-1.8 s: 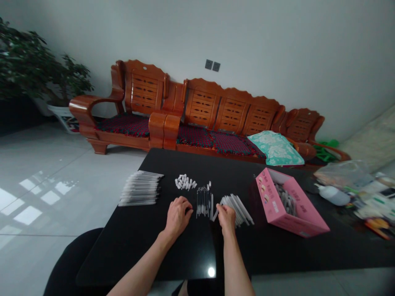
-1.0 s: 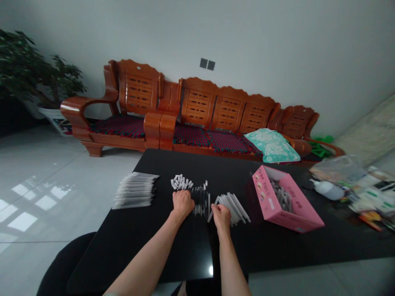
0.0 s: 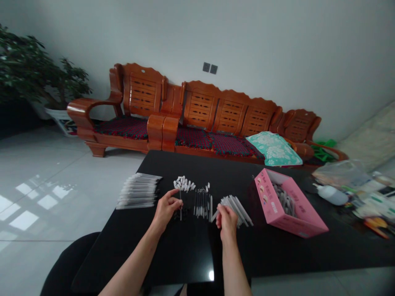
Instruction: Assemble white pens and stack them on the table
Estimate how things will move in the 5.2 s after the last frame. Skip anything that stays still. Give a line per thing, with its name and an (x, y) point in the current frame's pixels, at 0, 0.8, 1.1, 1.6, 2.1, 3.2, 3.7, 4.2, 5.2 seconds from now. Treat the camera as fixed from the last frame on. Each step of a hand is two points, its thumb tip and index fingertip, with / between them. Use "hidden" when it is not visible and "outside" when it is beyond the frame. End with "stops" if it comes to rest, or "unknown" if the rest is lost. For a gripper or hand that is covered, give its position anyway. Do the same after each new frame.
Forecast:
white pen barrel: (218, 211) (211, 199) (206, 202) (193, 208) (203, 211) (201, 208) (198, 208) stops
thin pen ink refill: (181, 205) (186, 211) (187, 212) (180, 215) hidden hidden hidden hidden hidden
left hand: (183, 200)/(181, 192) (183, 215)/(187, 214) (184, 214)/(188, 214) (172, 195)/(182, 189) (178, 210)/(180, 207) (179, 208)/(179, 206) (183, 208)/(182, 210) (183, 208)/(182, 210) (185, 210)/(182, 207)
right hand: (218, 204)/(217, 211) (212, 197)/(209, 199) (207, 198)/(204, 203) (193, 204)/(191, 208) (204, 207)/(201, 210) (201, 207)/(199, 206) (199, 206)/(196, 207) stops

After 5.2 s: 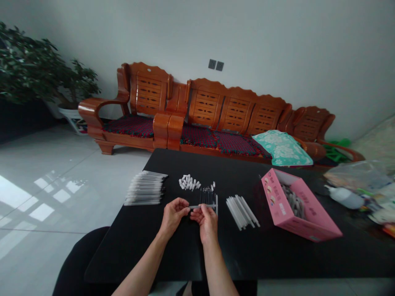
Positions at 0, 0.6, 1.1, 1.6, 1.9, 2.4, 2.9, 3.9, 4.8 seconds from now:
left hand: (191, 209)/(188, 205) (191, 207)/(189, 201) (190, 205)/(189, 198) (189, 204)/(189, 202) (190, 206)/(190, 202) (189, 204)/(189, 201) (190, 209)/(190, 202) (182, 191)/(184, 188) (185, 194)/(186, 193)

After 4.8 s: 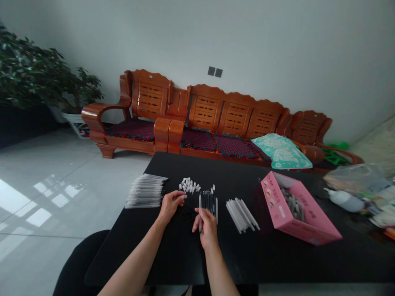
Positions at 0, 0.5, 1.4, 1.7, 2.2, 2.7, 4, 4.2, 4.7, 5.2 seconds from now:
white pen barrel: (201, 213) (196, 213) (189, 211) (190, 212) (192, 211) (194, 205) (152, 190) (146, 188) (146, 189) hidden
right hand: (201, 208)/(196, 210) (197, 209)/(191, 211) (191, 211)/(186, 217) (191, 211)/(186, 216) (194, 211)/(189, 216) (196, 205)/(191, 212) (214, 212)/(210, 215) (230, 214)/(228, 216) (234, 216)/(233, 217) (221, 212)/(221, 215)

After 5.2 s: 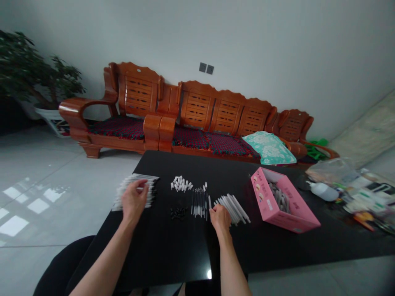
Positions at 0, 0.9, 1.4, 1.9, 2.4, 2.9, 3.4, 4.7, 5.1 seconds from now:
white pen barrel: (210, 206) (217, 208) (213, 203) (204, 198) (199, 199) (189, 206) (199, 208) (197, 199) (196, 201)
thin pen ink refill: hidden (194, 203) (177, 208) (182, 209) (184, 208) hidden hidden hidden hidden
left hand: (148, 186)/(147, 182) (191, 199)/(191, 199) (184, 199)/(184, 200) (178, 214)/(178, 213) (180, 211)/(180, 211) (172, 196)/(174, 187) (167, 206)/(171, 202) (177, 207)/(178, 204) (173, 204)/(174, 203)
right hand: (212, 209)/(213, 211) (217, 212)/(217, 213) (211, 202)/(210, 206) (204, 197)/(203, 199) (198, 199)/(197, 202) (187, 206)/(186, 207) (199, 209)/(197, 209) (195, 200)/(195, 200) (194, 200)/(194, 201)

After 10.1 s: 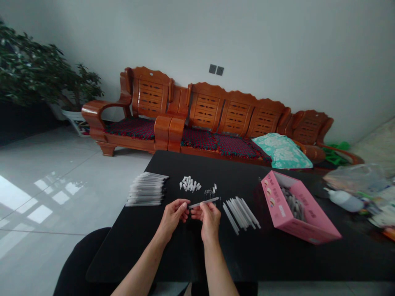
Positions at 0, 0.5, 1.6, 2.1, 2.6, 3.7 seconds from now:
white pen barrel: (204, 202) (203, 203) (203, 204) (203, 204) (210, 209) (205, 211)
left hand: (189, 205)/(190, 202) (189, 207)/(190, 202) (190, 209)/(189, 202) (191, 214)/(192, 202) (181, 202)/(181, 197) unknown
right hand: (201, 201)/(200, 203) (201, 201)/(199, 204) (200, 202)/(198, 205) (201, 203)/(199, 206) (208, 209)/(206, 212) (204, 213)/(202, 216)

